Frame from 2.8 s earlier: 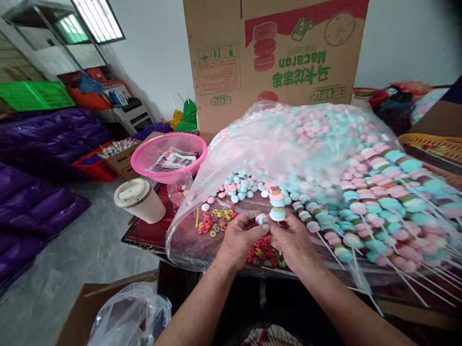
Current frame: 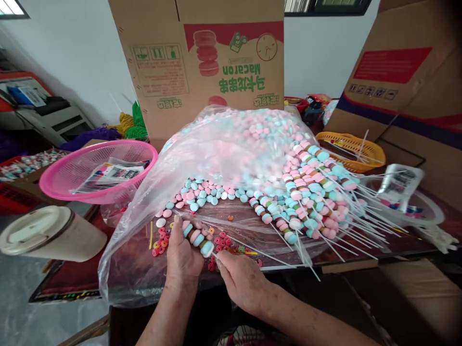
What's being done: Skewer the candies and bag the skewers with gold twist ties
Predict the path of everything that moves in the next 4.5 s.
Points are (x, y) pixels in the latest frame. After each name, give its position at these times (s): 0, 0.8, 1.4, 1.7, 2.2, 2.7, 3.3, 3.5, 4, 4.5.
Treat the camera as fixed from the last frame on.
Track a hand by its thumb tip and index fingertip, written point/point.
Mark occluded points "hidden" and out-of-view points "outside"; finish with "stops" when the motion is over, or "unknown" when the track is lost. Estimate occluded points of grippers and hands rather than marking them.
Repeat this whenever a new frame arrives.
white skewer stick with mostly blue candies: (256, 250) (256, 250) (252, 225) (215, 202) (214, 225) (222, 248) (220, 237) (221, 251) (224, 252) (222, 245)
blue macaron candy pair: hidden hidden hidden hidden (207, 224) (208, 243) (208, 247) (206, 243) (215, 247) (232, 247)
left hand: (183, 213)/(189, 224) (166, 222)/(164, 221) (201, 235)/(204, 241) (195, 213)/(198, 204) (210, 230)/(215, 229) (217, 247)/(219, 238) (217, 251)/(220, 241) (212, 248)/(212, 237) (215, 255)/(220, 244) (228, 258)/(232, 247)
right hand: (219, 264)/(218, 273) (293, 206)/(301, 204) (268, 236)/(257, 234) (220, 206)/(216, 208) (211, 231)/(207, 225) (220, 253)/(208, 243) (221, 249)/(211, 235) (243, 259)/(226, 246) (250, 265)/(235, 252) (242, 255)/(235, 259)

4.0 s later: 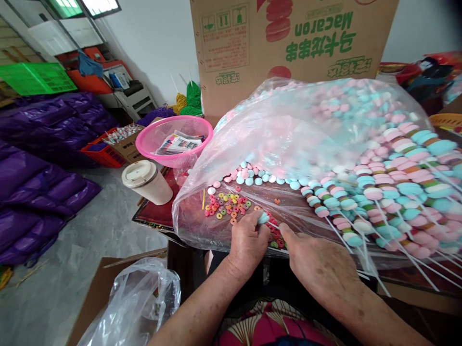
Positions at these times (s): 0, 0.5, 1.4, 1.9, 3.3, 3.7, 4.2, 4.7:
white skewer stick with mostly blue candies: (273, 226) (269, 220) (259, 233) (264, 229) hidden (269, 191) (276, 196) (273, 199)
blue macaron candy pair: (263, 219) (280, 224) (260, 235) (266, 231) hidden (271, 196) (275, 197) (275, 202)
blue and white macaron candy pair: hidden hidden hidden hidden hidden (264, 204) (271, 214) (254, 210)
left hand: (263, 226)/(269, 218) (276, 232)/(281, 224) (246, 233)/(249, 229) (232, 217)/(236, 218) unknown
right hand: (299, 245)/(282, 230) (290, 235)/(280, 236) (278, 248)/(271, 252) (276, 239)/(276, 248) (257, 188)/(256, 188) (268, 206)/(266, 204) (271, 214)/(268, 212) (278, 216)/(280, 229)

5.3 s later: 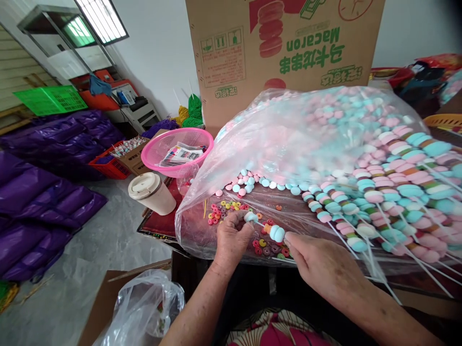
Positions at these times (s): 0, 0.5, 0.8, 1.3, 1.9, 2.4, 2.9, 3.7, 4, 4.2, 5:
white skewer stick with mostly blue candies: (273, 231) (266, 230) (263, 230) (261, 225) (265, 231) (262, 230) (258, 238) (265, 233) (261, 238) (260, 238) (258, 235)
blue macaron candy pair: (277, 234) (269, 233) (266, 233) (264, 229) (271, 236) (267, 235) (264, 241) (271, 237) (267, 243) (266, 242) (264, 240)
orange candy ring: (267, 229) (260, 226) hidden hidden hidden (262, 230) (258, 238) (265, 232) (261, 238) (260, 238) (258, 235)
blue and white macaron candy pair: (250, 218) (250, 218) (252, 221) (256, 220) (265, 227) (256, 226) (252, 233) (259, 228) (254, 235) (253, 234) (251, 230)
green candy ring: hidden hidden hidden hidden hidden hidden (235, 223) (252, 223) (248, 229) (247, 230) (245, 224)
left hand: (254, 222)/(252, 215) (254, 224)/(254, 214) (252, 229)/(256, 218) (254, 226)/(252, 213) (263, 218)/(266, 224) (225, 221)/(228, 221) (237, 231)/(242, 225) (225, 228)/(229, 220) (231, 226)/(234, 224) (242, 228)/(245, 226) (244, 216)/(244, 216)
right hand: (293, 244)/(292, 253) (285, 247)/(281, 252) (281, 246)/(275, 250) (279, 241)/(280, 255) (277, 246)/(270, 250) (279, 244)/(281, 256) (277, 251)/(277, 261) (282, 250)/(280, 258) (277, 254)/(279, 264) (279, 253)/(279, 261) (272, 249)/(276, 265)

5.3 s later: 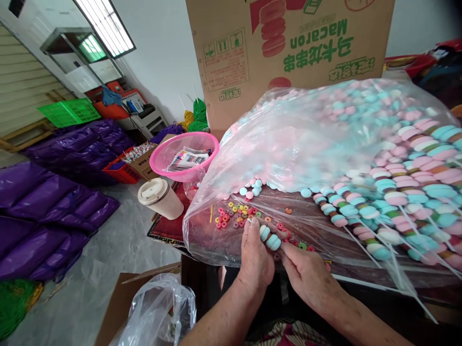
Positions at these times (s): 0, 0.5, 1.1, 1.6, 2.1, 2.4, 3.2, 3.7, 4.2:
white skewer stick with mostly blue candies: (268, 236) (274, 190) (259, 207) (286, 216) (284, 226) (304, 212) (292, 212) (297, 211) (289, 245)
blue macaron candy pair: (274, 242) (279, 193) (265, 208) (293, 223) (292, 234) (308, 220) (297, 222) (301, 220) (302, 255)
orange candy ring: hidden hidden hidden hidden hidden (305, 214) (293, 216) (298, 212) (294, 248)
blue and white macaron candy pair: (264, 233) (270, 187) (253, 204) (282, 212) (281, 222) (302, 205) (290, 208) (295, 204) (285, 241)
yellow candy ring: hidden (263, 183) (267, 193) (273, 205) (272, 213) (297, 195) (284, 198) (290, 194) (274, 233)
pink and blue macaron candy pair: hidden (247, 194) (246, 212) (260, 219) (276, 228) (288, 234) (291, 239) (284, 234) (264, 224)
left hand: (256, 215)/(267, 227) (253, 194)/(251, 192) (249, 209)/(250, 207) (295, 224)/(294, 224) (295, 237)/(292, 232) (291, 236)/(289, 232) (298, 241)/(291, 233) (293, 240)/(285, 227) (272, 230)/(264, 218)
right hand: (284, 252)/(281, 265) (277, 200)/(281, 208) (272, 211)/(270, 211) (296, 230)/(287, 215) (292, 247)/(280, 222) (296, 231)/(288, 226) (295, 233)/(295, 245) (297, 232)/(297, 242) (310, 267)/(321, 290)

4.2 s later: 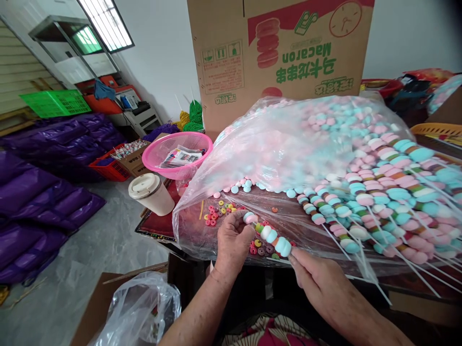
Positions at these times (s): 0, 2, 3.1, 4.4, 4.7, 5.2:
white skewer stick with mostly blue candies: (272, 238) (258, 232) (258, 241) hidden hidden hidden
bare white stick: hidden hidden hidden (300, 266) (300, 262) (269, 235)
blue macaron candy pair: (283, 247) (266, 244) (264, 247) hidden hidden hidden
orange candy ring: (276, 241) (261, 237) hidden hidden hidden hidden
blue and white macaron candy pair: (269, 235) (257, 229) (257, 239) hidden hidden hidden
left hand: (257, 224)/(251, 214) (246, 206)/(252, 219) (253, 207)/(252, 228) (270, 257)/(275, 255) (261, 244)/(261, 248) (232, 193)/(234, 193)
right hand: (289, 257)/(297, 278) (270, 253)/(267, 272) (268, 260)/(260, 263) (326, 273)/(329, 276) (327, 275)/(337, 282) (281, 207)/(281, 217)

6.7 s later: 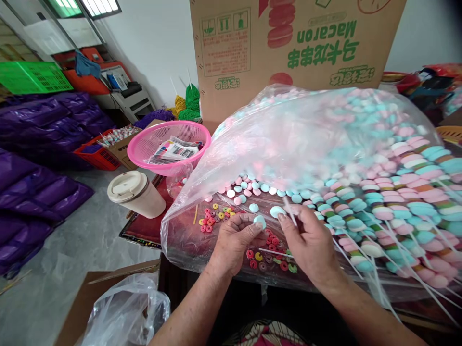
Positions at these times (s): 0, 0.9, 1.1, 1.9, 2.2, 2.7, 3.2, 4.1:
white skewer stick with blue candy: (290, 211) (270, 235) (270, 235) (265, 238) (261, 232) (255, 238) (258, 241) (267, 239)
blue macaron candy pair: (259, 222) (255, 227) (256, 228) (262, 237) (269, 238) (261, 242) (262, 244) (272, 242)
orange candy ring: hidden hidden hidden hidden hidden (233, 225) (245, 230) (264, 238)
left hand: (265, 223)/(260, 222) (257, 228)/(258, 224) (262, 235)/(260, 227) (263, 242)/(270, 234) (268, 248)/(274, 236) (235, 226)/(231, 226) (246, 238)/(247, 237) (240, 226)/(242, 227)
right hand: (279, 218)/(278, 215) (292, 250)/(272, 231) (293, 252)/(268, 230) (284, 250)/(272, 244) (287, 247)/(275, 249) (273, 252)/(270, 261) (279, 257)/(268, 257) (280, 250)/(278, 257)

